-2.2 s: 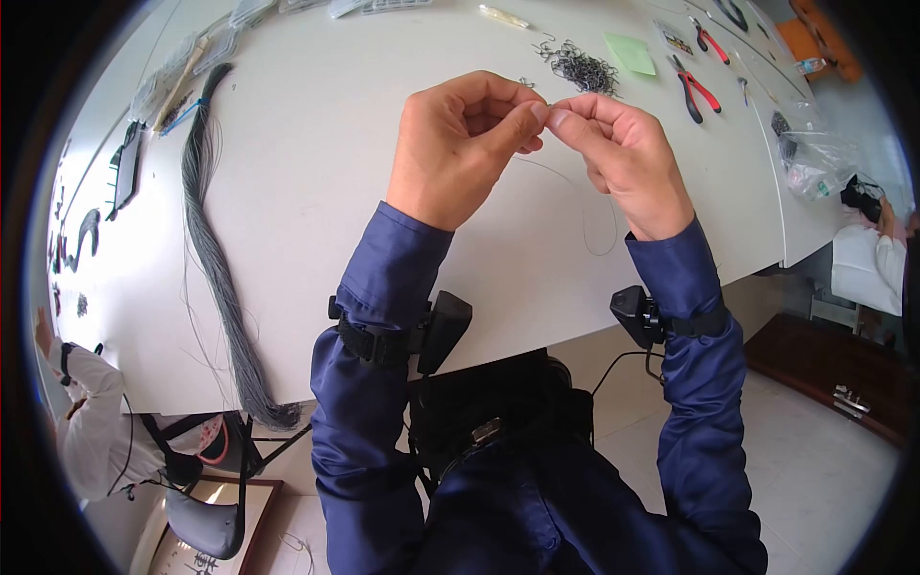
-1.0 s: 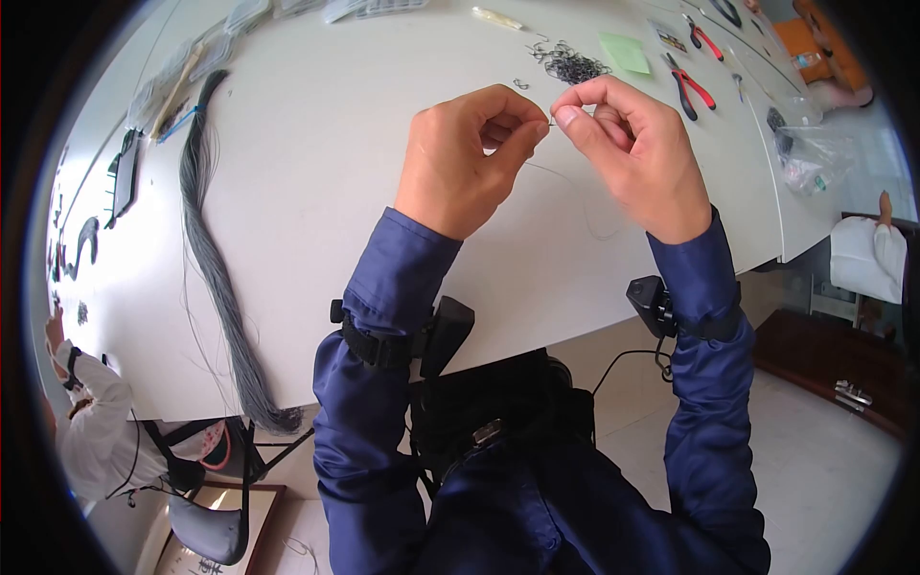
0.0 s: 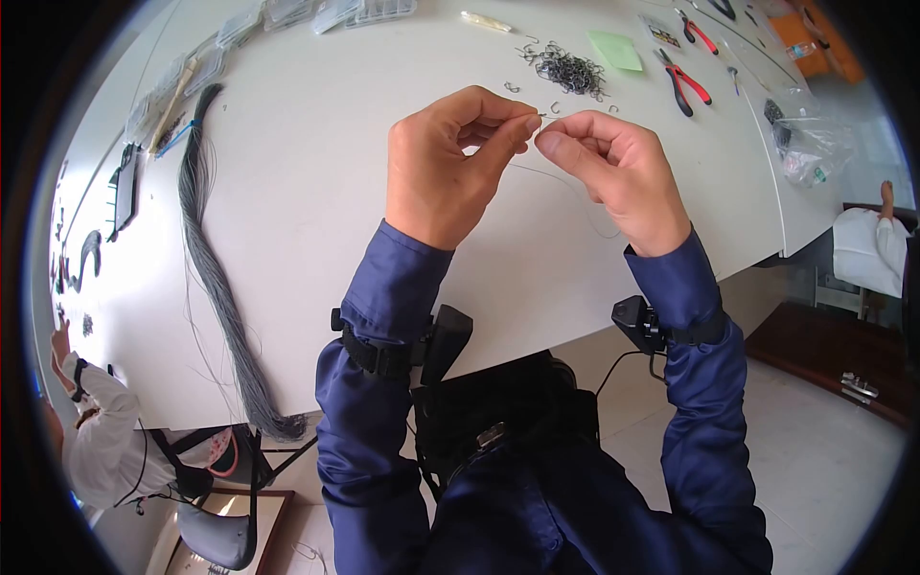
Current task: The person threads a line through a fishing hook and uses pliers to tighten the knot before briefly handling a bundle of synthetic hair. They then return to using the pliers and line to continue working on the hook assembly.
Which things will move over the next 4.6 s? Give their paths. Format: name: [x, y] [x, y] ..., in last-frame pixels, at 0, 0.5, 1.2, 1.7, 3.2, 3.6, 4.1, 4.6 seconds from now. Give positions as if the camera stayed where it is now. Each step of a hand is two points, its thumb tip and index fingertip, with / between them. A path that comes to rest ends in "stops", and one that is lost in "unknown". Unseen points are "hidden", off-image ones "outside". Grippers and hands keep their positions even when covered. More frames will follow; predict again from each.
small metal fishing hook: [542, 115] [562, 142] [556, 128] [567, 144] [565, 131] [561, 131] [564, 132] [556, 130]
thin gray fishing line: [558, 177] [565, 176] [567, 174] [571, 182] [568, 198] stops
left hand: [526, 124]/[524, 120] [545, 148]/[541, 141] [540, 137]/[537, 130] [554, 156]/[542, 147] [546, 143]/[537, 132] [539, 135]/[537, 130] [546, 141]/[547, 131] [542, 135]/[537, 129]
right hand: [544, 140]/[541, 143] [568, 124]/[568, 125] [554, 140]/[551, 150] [579, 133]/[579, 136] [559, 128]/[547, 140] [574, 130]/[558, 133] stops

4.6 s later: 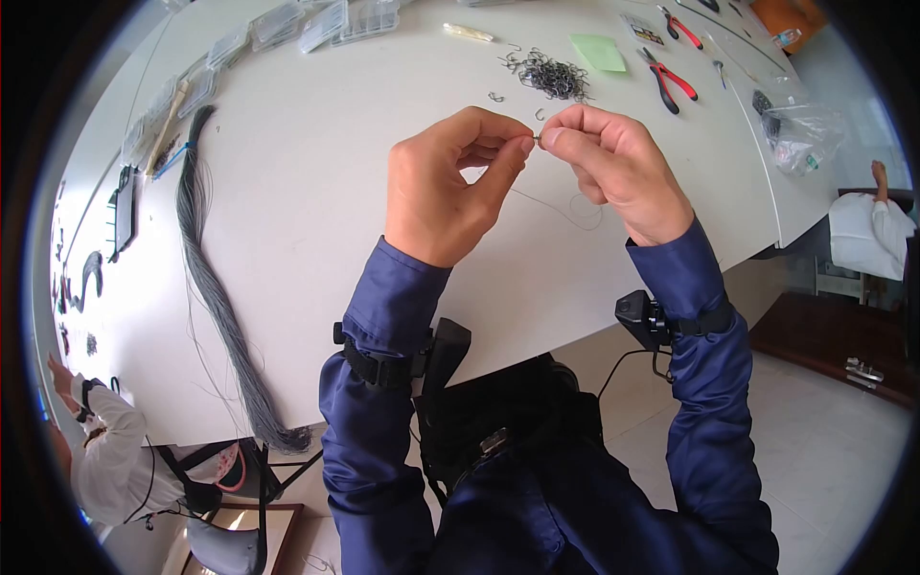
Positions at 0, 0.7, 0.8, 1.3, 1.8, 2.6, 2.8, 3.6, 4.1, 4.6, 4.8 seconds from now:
small metal fishing hook: [538, 138] [524, 119] [522, 118] [549, 141] [536, 131] [533, 127] [543, 137] [532, 134] [543, 131] [504, 103] [461, 84]
thin gray fishing line: [551, 207] [536, 203] [535, 203] [546, 213] [536, 217] [535, 216] [543, 210] [542, 204] [553, 201] [531, 198] [492, 144]
left hand: [524, 144]/[520, 139] [509, 124]/[506, 123] [506, 124]/[501, 123] [529, 147]/[527, 145] [517, 135]/[514, 134] [518, 132]/[513, 133] [529, 144]/[523, 141] [525, 142]/[519, 137] [528, 144]/[517, 138] [495, 113]/[489, 117] [448, 91]/[460, 94]
right hand: [549, 136]/[541, 148] [529, 154]/[530, 140] [534, 161]/[533, 147] [544, 116]/[541, 119] [545, 164]/[548, 156] [544, 163]/[546, 156] [551, 119]/[552, 115] [544, 141]/[549, 137] [533, 102]/[523, 111] [534, 144]/[532, 158] [516, 174]/[505, 192]

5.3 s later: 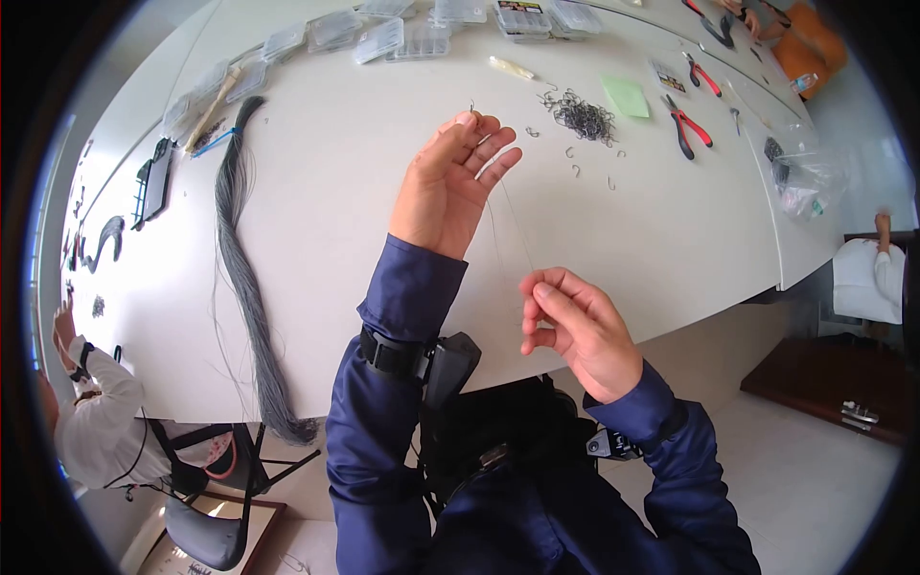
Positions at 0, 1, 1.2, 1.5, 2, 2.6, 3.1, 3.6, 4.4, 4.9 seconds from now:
red and black long-nose pliers: [681, 122] [686, 120] [688, 134] [664, 146] [603, 188] [601, 196] [584, 197] [589, 179] [743, 147] [776, 168]
small metal fishing hook: [473, 111] [547, 146] [548, 147] [550, 149] [544, 145] [542, 154] [533, 154] [529, 155] [530, 157] [535, 163]
thin gray fishing line: [513, 216] [530, 219] [532, 217] [527, 230] [532, 207] [549, 153] [538, 154] [545, 144] [632, 127] [646, 145]
left hand: [458, 121]/[477, 118] [536, 149]/[535, 147] [537, 151]/[539, 149] [543, 154]/[537, 149] [537, 152]/[532, 143] [536, 163]/[530, 152] [530, 158]/[521, 157] [522, 154]/[520, 159] [527, 161]/[520, 161] [531, 166]/[525, 165]
right hand: [544, 287]/[520, 294] [676, 140]/[699, 120] [683, 144]/[704, 142] [664, 161]/[662, 158] [583, 202]/[607, 188] [583, 205]/[612, 205] [570, 207]/[598, 209] [579, 185]/[608, 198] [739, 149]/[743, 174] [774, 168]/[775, 192]

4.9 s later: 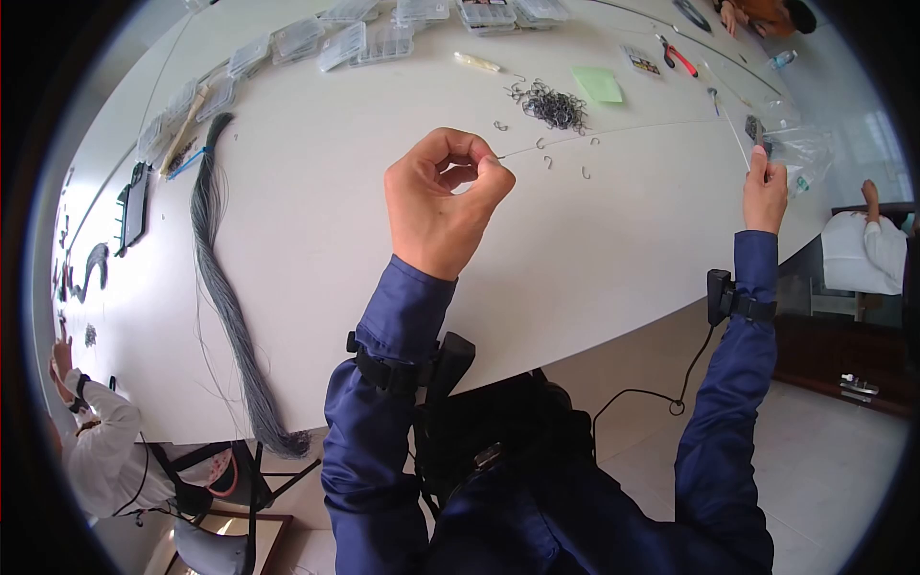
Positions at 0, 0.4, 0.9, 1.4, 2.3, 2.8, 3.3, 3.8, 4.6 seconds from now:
red and black long-nose pliers: [758, 145] [724, 172] [684, 154] [689, 204] [671, 207] stops
small metal fishing hook: [499, 158] [507, 162] [501, 160] [447, 130] [513, 160] [511, 163] [500, 158] [480, 151] [521, 155]
thin gray fishing line: [618, 131] [605, 159] [533, 182] [474, 141] [525, 167] [522, 166] [515, 167] [535, 153] [530, 211]
left hand: [495, 162]/[489, 162] [498, 169]/[490, 161] [488, 165]/[486, 156] [431, 135]/[428, 131] [496, 169]/[495, 158] [502, 175]/[494, 161] [493, 168]/[483, 156] [471, 158]/[463, 152] [514, 160]/[514, 159]
right hand: [756, 146]/[757, 170] [719, 168]/[728, 190] [672, 162]/[677, 154] [685, 215]/[694, 199] [537, 158]/[528, 159] [548, 164]/[532, 182] [552, 174]/[534, 190] [605, 173]/[593, 174] [535, 158]/[531, 150]

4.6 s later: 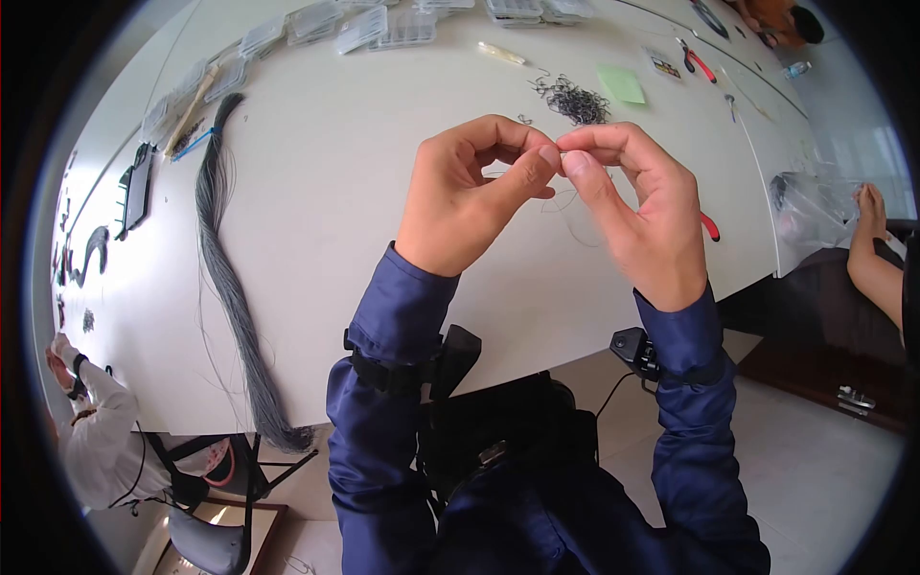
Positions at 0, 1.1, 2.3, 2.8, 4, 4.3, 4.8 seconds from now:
small metal fishing hook: [559, 151] [555, 158] [553, 137] [529, 119] [543, 142] stops
thin gray fishing line: [565, 210] [572, 223] [561, 202] [550, 142] [553, 134] stops
left hand: [553, 155]/[550, 155] [545, 158]/[541, 165] [534, 140]/[543, 136] [511, 127]/[523, 125] [540, 135]/[547, 153] [537, 133]/[545, 153] [534, 134]/[543, 146]
right hand: [575, 156]/[570, 147] [584, 152]/[578, 164] [564, 160]/[563, 152] [564, 157]/[570, 151] [555, 150]/[554, 160] [549, 155]/[552, 162] [555, 149]/[559, 155]

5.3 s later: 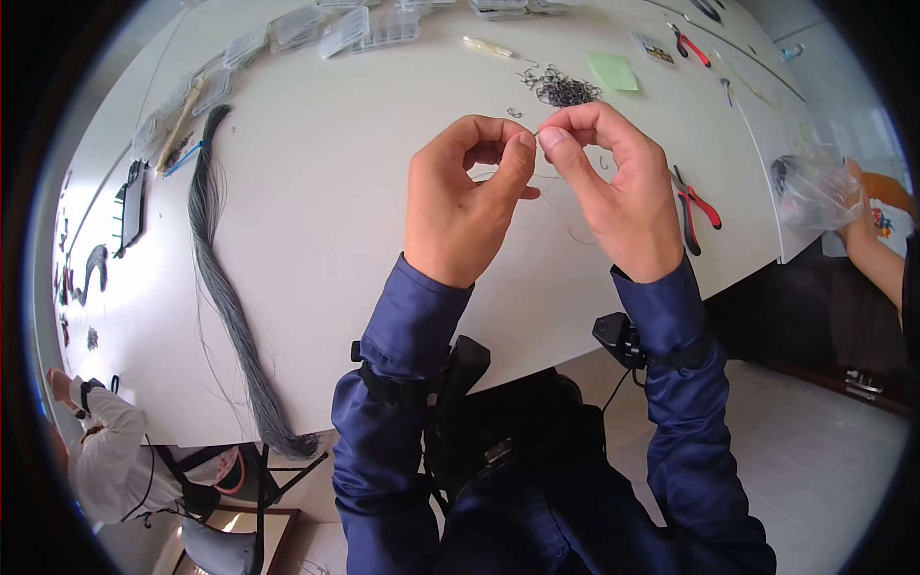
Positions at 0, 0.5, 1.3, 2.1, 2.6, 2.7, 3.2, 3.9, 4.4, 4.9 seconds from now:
red and black long-nose pliers: [690, 204] [690, 204] [690, 204] [690, 204] [689, 195] [690, 198] [638, 199] [631, 205] [634, 213] [635, 168]
small metal fishing hook: [536, 135] [542, 136] [542, 129] [579, 177] [568, 168] [569, 168] [574, 172] [573, 174] [570, 180] [599, 192]
thin gray fishing line: [556, 216] [549, 210] [532, 202] [544, 220] [584, 208] [585, 209] [579, 216] [578, 227] [579, 230] [551, 187]
left hand: [534, 138]/[528, 145] [537, 135]/[535, 142] [521, 133]/[535, 133] [562, 174]/[561, 166] [559, 166]/[550, 166] [558, 167]/[549, 163] [563, 171]/[555, 164] [564, 177]/[555, 166] [561, 183]/[551, 167] [578, 190]/[585, 174]
right hand: [551, 134]/[555, 128] [552, 139]/[558, 139] [553, 141]/[542, 145] [597, 166]/[572, 196] [683, 219]/[707, 191] [687, 212]/[705, 193] [625, 214]/[640, 187] [615, 218]/[634, 202] [614, 223]/[638, 211] [623, 183]/[593, 182]

